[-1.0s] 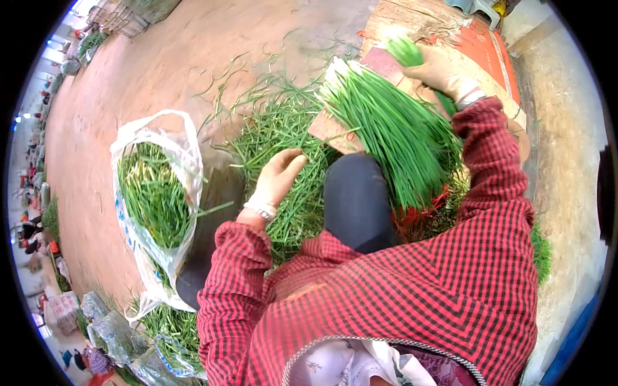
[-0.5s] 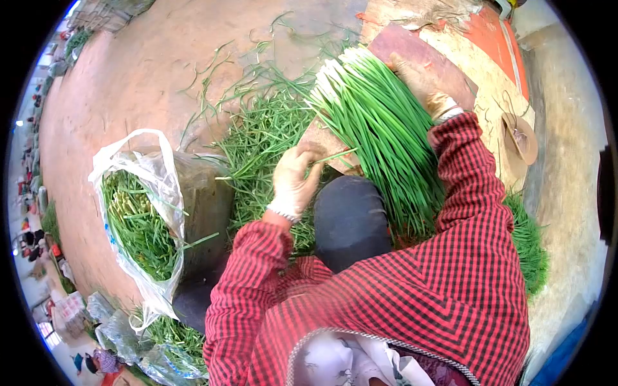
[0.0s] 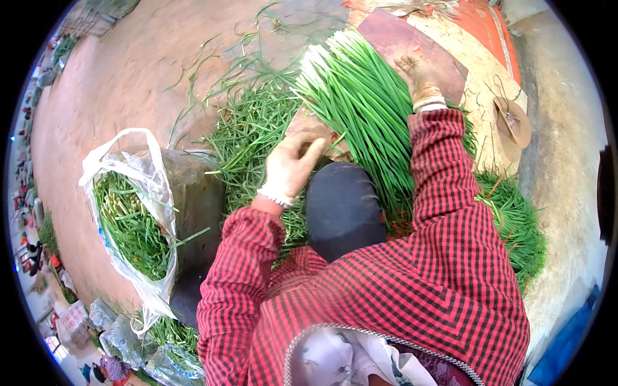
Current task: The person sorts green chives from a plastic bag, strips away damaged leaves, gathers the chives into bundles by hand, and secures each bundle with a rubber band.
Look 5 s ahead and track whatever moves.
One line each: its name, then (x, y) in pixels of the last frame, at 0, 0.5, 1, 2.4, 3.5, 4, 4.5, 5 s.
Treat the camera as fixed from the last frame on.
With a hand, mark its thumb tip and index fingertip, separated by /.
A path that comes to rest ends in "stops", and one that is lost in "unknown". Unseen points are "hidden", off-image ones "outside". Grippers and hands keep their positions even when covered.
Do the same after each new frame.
large bundle of green chives: (365, 114) (365, 114) (365, 114) (364, 112) (361, 128) (357, 129) (361, 127) (368, 129)
red rubber band: (335, 140) (335, 140) hidden (315, 133) (336, 128) (327, 118) (327, 107) (332, 123)
left hand: (320, 145)/(316, 138) (302, 160)/(293, 168) (341, 142)/(329, 137) (322, 135)/(326, 124) (332, 134)/(334, 138) (327, 127)/(330, 134) (327, 120)/(329, 126) (307, 102)/(312, 103)
right hand: (404, 52)/(405, 49) (404, 55)/(407, 55) (408, 53)/(409, 51) (378, 58)/(377, 54) (333, 114)/(328, 105) (334, 112)/(326, 105) (333, 114)/(328, 95) (333, 101)/(333, 98)

